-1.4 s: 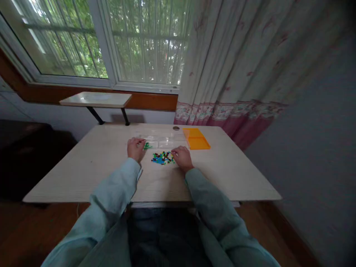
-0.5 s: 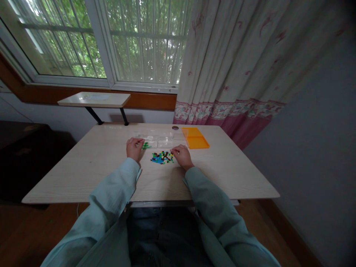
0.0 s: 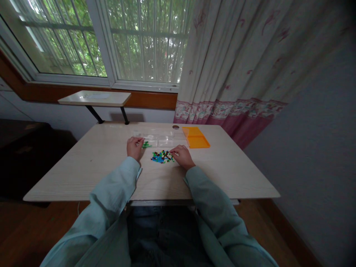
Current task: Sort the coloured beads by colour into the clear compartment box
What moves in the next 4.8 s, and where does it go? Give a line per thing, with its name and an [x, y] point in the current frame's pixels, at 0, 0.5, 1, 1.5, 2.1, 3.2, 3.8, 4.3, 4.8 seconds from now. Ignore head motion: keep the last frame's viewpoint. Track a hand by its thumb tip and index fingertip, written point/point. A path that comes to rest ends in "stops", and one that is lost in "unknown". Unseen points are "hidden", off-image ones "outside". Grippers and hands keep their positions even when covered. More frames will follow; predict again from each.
small bead: hidden [170, 153] [171, 150] [170, 148] [166, 150] [151, 142] [151, 142] [147, 140] hidden
left hand: [144, 139]/[144, 140] [145, 141]/[146, 140] [144, 141]/[146, 138] [160, 149]/[162, 145] [165, 153]/[165, 152] [151, 142]/[152, 142] [151, 142]/[152, 142] [147, 141]/[146, 140] [145, 141]/[146, 140]
right hand: [172, 153]/[170, 152] [171, 154]/[170, 154] [172, 150]/[172, 151] [169, 148]/[170, 149] [166, 150]/[167, 151] [162, 158]/[161, 155] [164, 154]/[163, 154] [168, 149]/[167, 150] [168, 149]/[167, 150]

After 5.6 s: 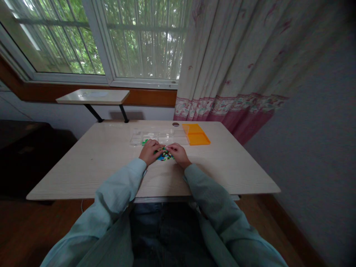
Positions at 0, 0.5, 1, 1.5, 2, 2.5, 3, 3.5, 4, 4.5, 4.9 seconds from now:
small bead: [166, 147] [165, 148] [154, 140] [153, 140] [153, 140] [153, 140] [153, 141] hidden hidden hidden hidden
small bead: hidden hidden hidden hidden hidden hidden [168, 149] [169, 146] [166, 146] [163, 146] [148, 138]
left hand: [164, 151]/[166, 146] [162, 150]/[165, 148] [153, 142]/[154, 141] [153, 142]/[154, 141] [153, 141]/[153, 141] [153, 141]/[153, 141] [153, 142]/[153, 141] [146, 140]/[147, 136] [163, 151]/[164, 145] [162, 148]/[162, 146] [147, 138]/[147, 139]

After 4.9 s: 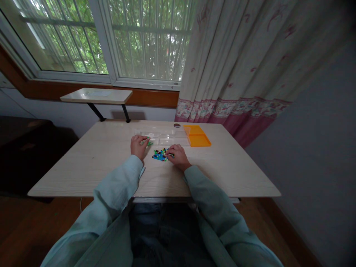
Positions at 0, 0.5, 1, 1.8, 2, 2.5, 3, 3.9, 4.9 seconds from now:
small bead: hidden hidden hidden hidden hidden hidden [170, 149] [167, 148] [149, 139]
left hand: [149, 139]/[148, 139] [151, 139]/[150, 140] [151, 140]/[150, 140] [150, 140]/[150, 140] [151, 140]/[150, 139] [150, 142]/[150, 139] [144, 140]/[147, 136] [165, 151]/[166, 148] [149, 139]/[149, 140]
right hand: [167, 155]/[166, 154] [165, 155]/[164, 152] [171, 151]/[170, 150] [169, 153]/[169, 153] [169, 153]/[169, 152] [171, 149]/[170, 150] [170, 149]/[170, 150] [167, 149]/[166, 151] [168, 152]/[167, 151]

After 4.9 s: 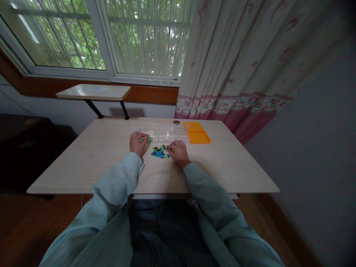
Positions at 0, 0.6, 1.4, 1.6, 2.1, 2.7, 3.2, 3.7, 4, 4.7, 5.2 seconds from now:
left hand: [148, 136]/[148, 137] [148, 136]/[147, 136] [148, 136]/[148, 136] [148, 136]/[148, 136] [148, 136]/[148, 136] [148, 136]/[148, 136] [148, 136]/[148, 136] [148, 136]/[148, 136] [148, 138]/[147, 137] [162, 147]/[164, 144] [165, 150]/[164, 149]

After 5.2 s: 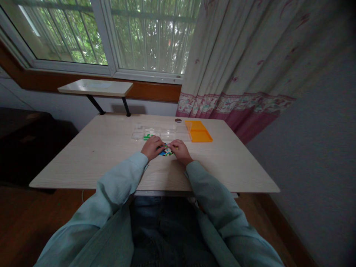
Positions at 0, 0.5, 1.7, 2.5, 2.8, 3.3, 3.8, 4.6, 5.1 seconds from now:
small bead: [167, 145] [150, 133] [152, 134] [149, 134] hidden hidden hidden hidden hidden
small bead: hidden hidden hidden hidden [170, 143] [168, 144] [167, 145] [149, 132] [150, 132]
left hand: [166, 148]/[165, 147] [150, 133]/[149, 135] [152, 135]/[152, 136] [149, 135]/[148, 135] [149, 136]/[150, 132] [167, 148]/[167, 145] [166, 148]/[166, 145] [149, 133]/[150, 133] [150, 133]/[151, 133]
right hand: [168, 145]/[167, 147] [168, 147]/[167, 147] [169, 147]/[169, 148] [169, 146]/[169, 147] [170, 144]/[170, 145] [168, 144]/[168, 146] [168, 144]/[168, 146] [175, 142]/[173, 142] [171, 144]/[170, 144]

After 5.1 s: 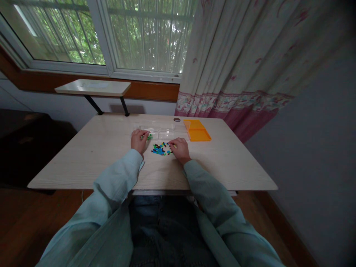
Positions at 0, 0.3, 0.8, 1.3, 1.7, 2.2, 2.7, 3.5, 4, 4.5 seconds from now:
small bead: hidden hidden hidden hidden hidden [169, 143] [168, 142] [160, 138] [148, 132] [149, 133]
left hand: [148, 133]/[149, 133] [149, 133]/[150, 133] [149, 133]/[150, 133] [149, 133]/[150, 133] [149, 134]/[150, 133] [147, 135]/[147, 134] [153, 137]/[155, 135] [159, 139]/[160, 138] [148, 132]/[150, 136] [149, 134]/[150, 133]

